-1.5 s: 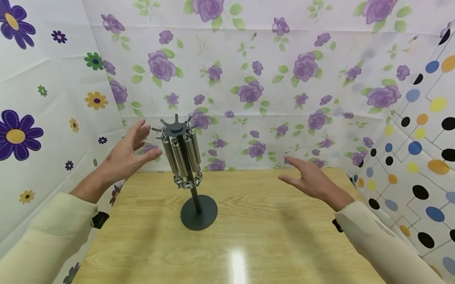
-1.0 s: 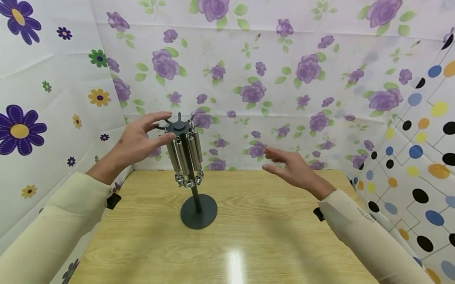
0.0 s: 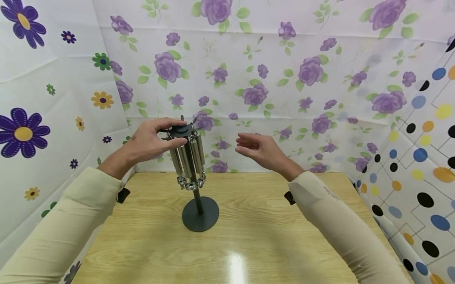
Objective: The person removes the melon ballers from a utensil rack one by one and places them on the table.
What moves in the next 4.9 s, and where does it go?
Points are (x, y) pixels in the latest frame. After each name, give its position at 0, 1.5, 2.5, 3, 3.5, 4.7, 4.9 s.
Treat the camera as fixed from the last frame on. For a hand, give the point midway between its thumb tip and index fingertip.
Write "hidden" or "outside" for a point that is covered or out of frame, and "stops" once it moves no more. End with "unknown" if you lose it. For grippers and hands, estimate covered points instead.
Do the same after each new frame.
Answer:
steel melon baller with oval scoop: hidden (197, 154) (199, 153) (208, 146) (224, 150) (235, 180) (236, 185)
right hand: (234, 142) (205, 138) (194, 139) (204, 136) (219, 142) (232, 169) (232, 174)

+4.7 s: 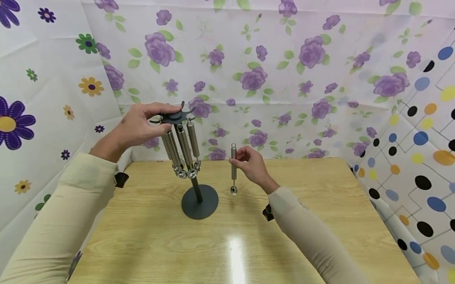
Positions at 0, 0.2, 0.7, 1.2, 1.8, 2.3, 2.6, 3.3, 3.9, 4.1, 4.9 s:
steel melon baller with oval scoop: (234, 169) (234, 174) (237, 188) (239, 198) (237, 202) stops
right hand: (230, 158) (231, 163) (234, 174) (235, 183) (234, 188) (233, 189) (235, 188) (235, 167) (228, 151) (226, 148) (203, 138)

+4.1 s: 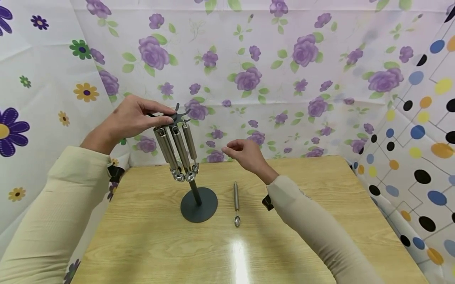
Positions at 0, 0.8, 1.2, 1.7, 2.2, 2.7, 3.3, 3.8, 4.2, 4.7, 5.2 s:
steel melon baller with large round scoop: hidden hidden (193, 145) (192, 146) (202, 142) (216, 145) (233, 150) (240, 155) (243, 159) (248, 164) (250, 167)
right hand: (222, 149) (199, 139) (190, 143) (191, 145) (201, 142) (214, 147) (230, 151) (237, 157) (241, 161) (246, 164) (247, 166)

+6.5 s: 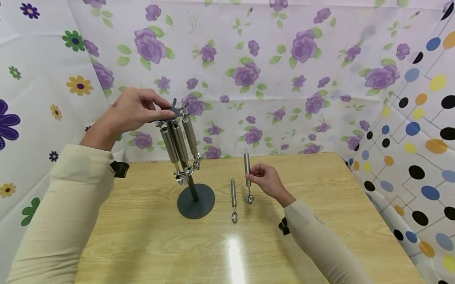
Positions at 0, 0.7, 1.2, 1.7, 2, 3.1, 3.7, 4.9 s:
steel melon baller with large round scoop: (248, 177) (248, 185) (248, 188) (248, 194) (248, 196) (247, 199) stops
right hand: (245, 174) (244, 181) (245, 184) (245, 189) (245, 191) (243, 193) (242, 194) (243, 167)

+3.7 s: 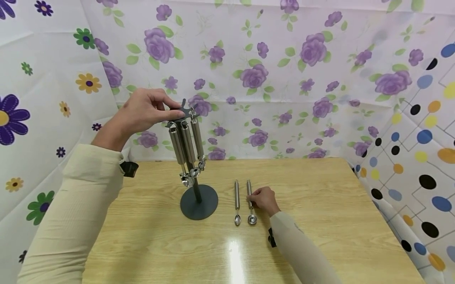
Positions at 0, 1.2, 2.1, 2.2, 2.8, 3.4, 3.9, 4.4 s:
right hand: (246, 196) (248, 170) (237, 141) (235, 139) (226, 135) (211, 130) (203, 126) (195, 125)

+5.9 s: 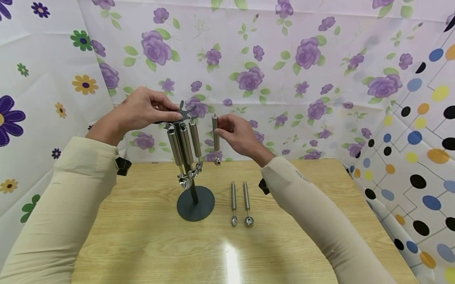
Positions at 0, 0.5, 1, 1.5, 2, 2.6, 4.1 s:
steel melon baller with round scoop: (216, 140) (229, 148) (238, 154) (245, 162) (253, 170) (259, 182) (262, 199)
right hand: (213, 128) (226, 136) (235, 145) (242, 153) (249, 161) (255, 172) (257, 187)

